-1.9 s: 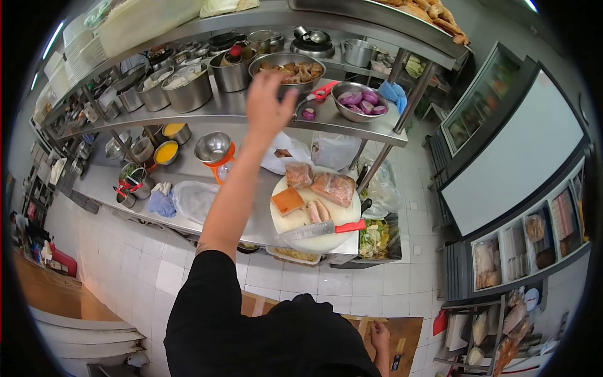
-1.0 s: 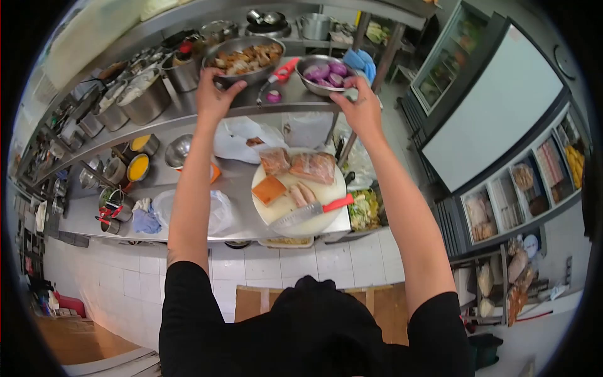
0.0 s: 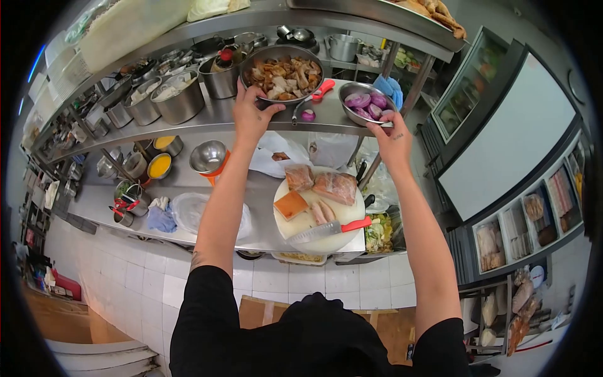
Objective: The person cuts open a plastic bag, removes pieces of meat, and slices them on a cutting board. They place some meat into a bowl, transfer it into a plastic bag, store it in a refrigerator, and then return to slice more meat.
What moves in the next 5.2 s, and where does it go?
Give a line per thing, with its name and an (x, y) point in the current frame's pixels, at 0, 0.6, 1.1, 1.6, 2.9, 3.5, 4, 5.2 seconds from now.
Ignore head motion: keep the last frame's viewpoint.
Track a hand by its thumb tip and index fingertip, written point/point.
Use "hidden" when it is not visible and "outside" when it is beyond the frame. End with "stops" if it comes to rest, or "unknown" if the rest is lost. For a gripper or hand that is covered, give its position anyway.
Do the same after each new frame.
clear plastic bag: hidden hidden hidden hidden hidden (548, 324) (543, 322) (479, 342)
left hand: (283, 105)/(262, 96) (282, 105)/(262, 98) (281, 106)/(261, 99) (275, 98)/(256, 87) (481, 251)/(479, 247) (442, 304)/(437, 304) (498, 310)/(494, 310) (458, 339)/(451, 348)
right hand: (370, 125)/(382, 122) (370, 121)/(381, 117) (378, 128)/(387, 114) (390, 304)/(397, 293) (475, 360)/(474, 360) (540, 329)/(540, 329) (528, 325)/(528, 326) (478, 321)/(473, 322)

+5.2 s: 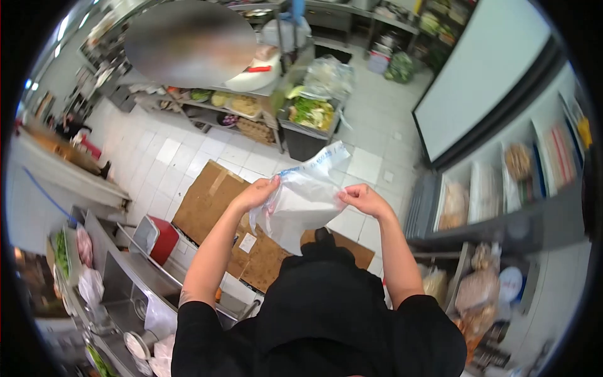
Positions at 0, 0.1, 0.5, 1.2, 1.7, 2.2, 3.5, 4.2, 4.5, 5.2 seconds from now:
large steel bowl: hidden hidden outside outside outside outside (164, 100) (211, 35) (194, 31) (158, 55)
clear plastic bag: (301, 198) (290, 190) (273, 131) (191, 85) (199, 137) (174, 122) (145, 88) (191, 27) (175, 23) (143, 60)
chopped cooked meat pieces: hidden hidden hidden outside outside outside (164, 98) hidden hidden (150, 70)
left hand: (279, 175)/(278, 199) (271, 171)/(270, 191) (247, 130)/(246, 140) (191, 102)/(194, 94) (189, 164)/(188, 163) (172, 135)/(174, 136) (159, 106)/(159, 103) (188, 28)/(197, 26) (168, 34)/(175, 30) (136, 77)/(143, 75)
right hand: (339, 198)/(337, 201) (326, 185)/(324, 189) (289, 145)/(293, 149) (212, 88)/(208, 72) (200, 74)/(200, 69) outside (170, 109)/(169, 108) (221, 32)/(209, 29) (206, 27)/(188, 23) (168, 51)/(156, 45)

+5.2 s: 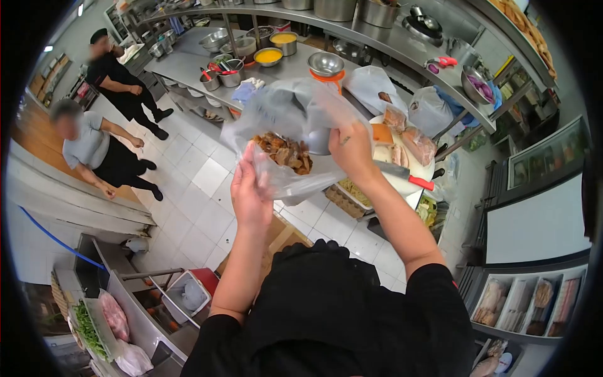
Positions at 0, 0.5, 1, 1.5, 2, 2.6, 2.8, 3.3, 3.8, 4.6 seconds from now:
large steel bowl: (306, 121) (325, 135) (333, 170) (421, 39) (440, 51) (423, 40) stops
clear plastic bag: (287, 139) (313, 167) (289, 181) (244, 172) (182, 155) (137, 155) (136, 152) (143, 151) (155, 134) (200, 122)
chopped cooked meat pieces: (284, 153) (309, 172) (295, 170) (256, 167) (177, 153) (132, 151) (132, 152) (142, 150) (156, 129) (206, 126)
left hand: (242, 157)/(249, 144) (275, 159)/(286, 154) (265, 150)/(277, 138) (188, 158)/(196, 143) (146, 159)/(155, 147) (116, 169)/(120, 160) (116, 169)/(121, 164) (114, 147)/(121, 144) (132, 144)/(137, 139) (191, 113)/(198, 109)
right hand: (339, 126)/(316, 97) (356, 145)/(348, 123) (369, 168)/(361, 153) (446, 51)/(444, 52) (472, 62)/(470, 64) (177, 72)/(176, 70) (178, 69)/(180, 68) (170, 139)/(174, 129) (180, 114)/(180, 114) (213, 120)/(217, 124)

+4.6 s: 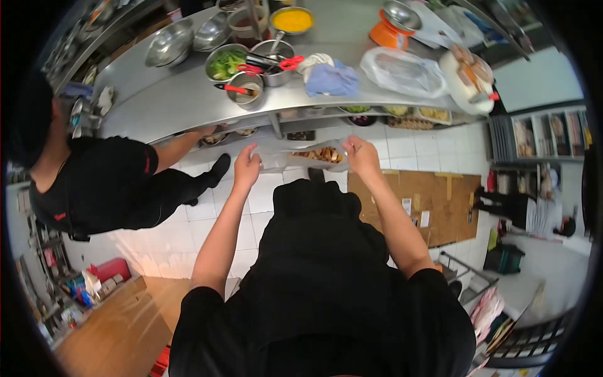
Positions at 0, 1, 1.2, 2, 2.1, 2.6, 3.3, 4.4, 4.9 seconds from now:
clear plastic bag: (303, 156) (451, 159) (482, 174) (522, 171) (523, 140) (519, 110) (501, 74) (515, 45) (519, 55)
chopped cooked meat pieces: (318, 155) (467, 179) (488, 185) (523, 175) (523, 140) (515, 109) (501, 75) (514, 44) (519, 55)
left hand: (259, 155)/(257, 143) (431, 178)/(422, 149) (475, 168)/(473, 156) (533, 167)/(533, 166) (524, 148)/(524, 146) (521, 129)/(518, 119) (506, 82)/(501, 75) (510, 33)/(506, 33) (539, 52)/(538, 54)
right hand: (344, 142)/(347, 143) (498, 188)/(489, 152) (466, 158)/(458, 142) (501, 169)/(497, 169) (515, 163)/(510, 162) (522, 111)/(522, 111) (499, 71)/(497, 68) (523, 52)/(518, 49) (526, 61)/(522, 61)

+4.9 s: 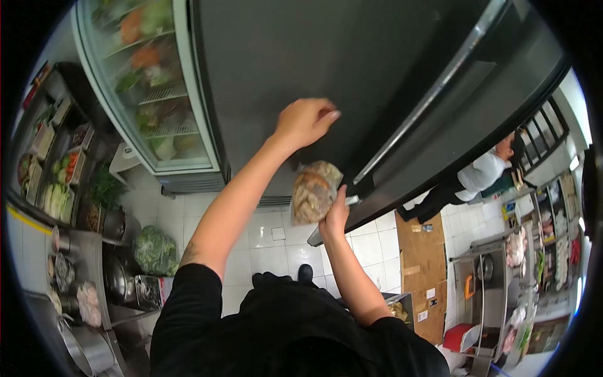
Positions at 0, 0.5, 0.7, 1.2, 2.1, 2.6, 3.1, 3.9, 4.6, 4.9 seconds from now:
clear plastic bag: (315, 192) (365, 235) (388, 236) (381, 18) hidden hidden hidden hidden hidden hidden
chopped cooked meat pieces: (315, 192) (365, 235) (388, 236) (380, 15) hidden hidden hidden hidden hidden hidden
dark grey freezer door: (283, 75) (318, 70) (385, 68) (127, 80) (394, 70) hidden hidden hidden hidden hidden
grey freezer door with white lining: (462, 113) (462, 113) (462, 113) (462, 113) (441, 168) (450, 159) (437, 232) stops
left hand: (336, 113)/(330, 111) (403, 74)/(390, 72) (408, 124)/(392, 129) (147, 275)/(139, 241) (411, 132)/(386, 139) (334, 113)/(331, 103) (346, 230)/(344, 226) (452, 229)/(451, 231) (464, 279)/(463, 280) (482, 362)/(480, 365)
right hand: (345, 186)/(327, 184) (389, 234)/(368, 222) (408, 241)/(383, 223) (403, 10)/(378, 6) (411, 239)/(432, 242) (385, 251)/(394, 241) (407, 260)/(406, 260) (446, 323)/(443, 327) (437, 367)/(437, 369) (448, 356)/(446, 363)

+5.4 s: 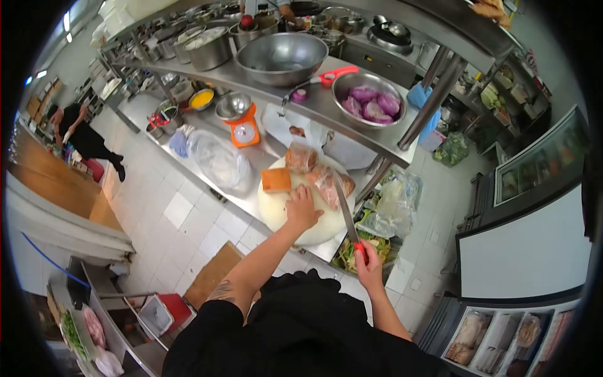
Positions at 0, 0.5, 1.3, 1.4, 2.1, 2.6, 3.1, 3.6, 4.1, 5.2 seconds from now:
red-handled knife: (348, 219) (342, 203) (311, 221) (312, 224) (288, 219) (308, 232) (320, 232) (321, 233) (321, 235) (322, 241)
pork block with orange skin: (276, 180) (276, 180) (276, 180) (276, 180) (252, 172) (282, 195) (277, 195) (277, 195) hidden (273, 205)
pork slices: (301, 194) (303, 193) (292, 61) (292, 61) (292, 61) (292, 61) (292, 61) (292, 61) hidden hidden
left hand: (319, 210)/(306, 187) (303, 203)/(312, 193) (242, 66)/(251, 58) (262, 148)/(270, 137) (251, 168)/(255, 156) (281, 204)/(289, 187) (287, 177)/(278, 173) (283, 166)/(281, 167) (309, 197)/(314, 194) (273, 207)/(262, 197)
right hand: (357, 252)/(359, 241) (338, 238)/(344, 228) (313, 250)/(321, 243) (316, 252)/(324, 244) (284, 252)/(292, 242) (305, 268)/(312, 258) (324, 267)/(330, 255) (329, 267)/(334, 253) (325, 267)/(332, 256) (325, 273)/(328, 272)

